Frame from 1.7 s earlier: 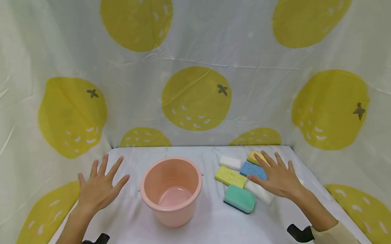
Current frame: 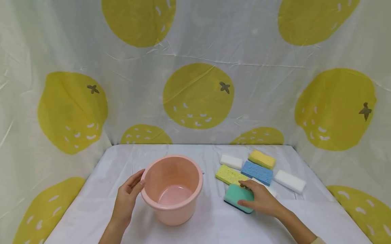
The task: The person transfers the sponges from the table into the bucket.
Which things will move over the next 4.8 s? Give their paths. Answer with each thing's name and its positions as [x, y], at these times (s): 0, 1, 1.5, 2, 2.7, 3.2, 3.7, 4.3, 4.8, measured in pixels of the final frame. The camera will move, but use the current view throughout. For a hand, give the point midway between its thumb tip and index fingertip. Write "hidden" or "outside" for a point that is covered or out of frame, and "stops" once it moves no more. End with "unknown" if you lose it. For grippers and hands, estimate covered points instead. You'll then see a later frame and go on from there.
green sponge with dark scouring pad: [239, 199] [238, 189] [227, 166] [203, 157] [175, 164] [172, 166] [177, 198] stops
right hand: [242, 192] [238, 186] [228, 163] [204, 156] [176, 163] [173, 165] [173, 165] [180, 163] [192, 160]

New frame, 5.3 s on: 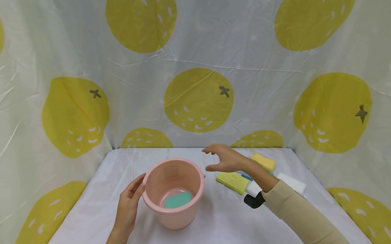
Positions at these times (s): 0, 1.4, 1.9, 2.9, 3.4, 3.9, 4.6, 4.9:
right hand: [208, 161] [241, 169] [251, 176] [260, 189] [261, 192] [260, 192] [258, 185] [256, 182]

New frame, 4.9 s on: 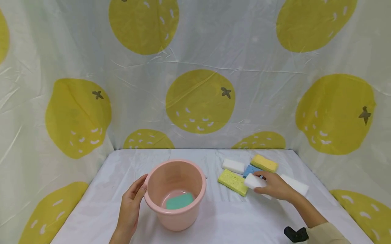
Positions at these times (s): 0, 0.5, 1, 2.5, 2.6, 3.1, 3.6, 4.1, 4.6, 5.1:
white foam sponge: [258, 185] [251, 177] [235, 165] [190, 162] [187, 163] [176, 169] [177, 177] [182, 192] stops
right hand: [258, 184] [251, 175] [237, 165] [191, 163] [188, 164] [176, 170] [177, 169] [183, 168] [200, 164] [212, 162]

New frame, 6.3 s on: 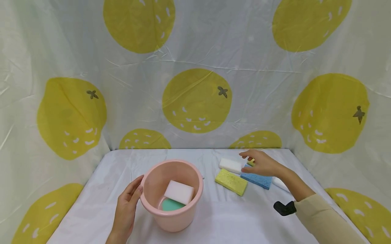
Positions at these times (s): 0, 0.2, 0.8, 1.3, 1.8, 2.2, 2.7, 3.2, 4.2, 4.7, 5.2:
white foam sponge: [283, 184] [283, 184] [283, 184] [283, 184] [286, 184] [285, 183] [284, 180] [280, 170] [264, 159] [256, 156] [247, 155]
right hand: [245, 163] [251, 164] [271, 166] [285, 172] [286, 179] [288, 182] [288, 178] [284, 169] [267, 159] [258, 157] [250, 155]

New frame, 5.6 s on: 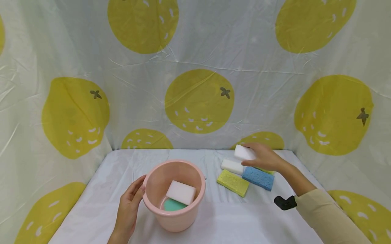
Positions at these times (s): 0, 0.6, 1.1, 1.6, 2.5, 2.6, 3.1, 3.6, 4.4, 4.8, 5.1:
white foam sponge: [246, 154] [237, 153] [227, 152] [217, 152] [191, 161] [188, 162] [174, 174] [169, 180] [174, 203] stops
right hand: [246, 155] [237, 155] [226, 155] [217, 154] [190, 163] [188, 165] [173, 177] [166, 183] [175, 177] [184, 173] [189, 170]

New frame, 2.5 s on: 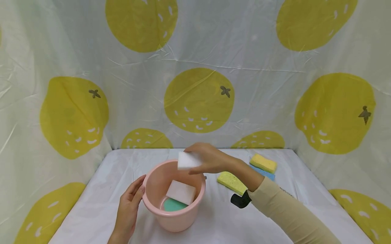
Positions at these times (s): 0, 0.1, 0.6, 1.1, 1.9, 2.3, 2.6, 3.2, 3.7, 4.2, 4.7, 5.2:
white foam sponge: [191, 161] [188, 162] [174, 174] [169, 181] [174, 203] stops
right hand: [190, 163] [187, 165] [173, 177] [165, 183] [174, 177] [183, 173] [189, 170] [201, 165] [213, 161] [225, 157] [237, 157] [246, 162]

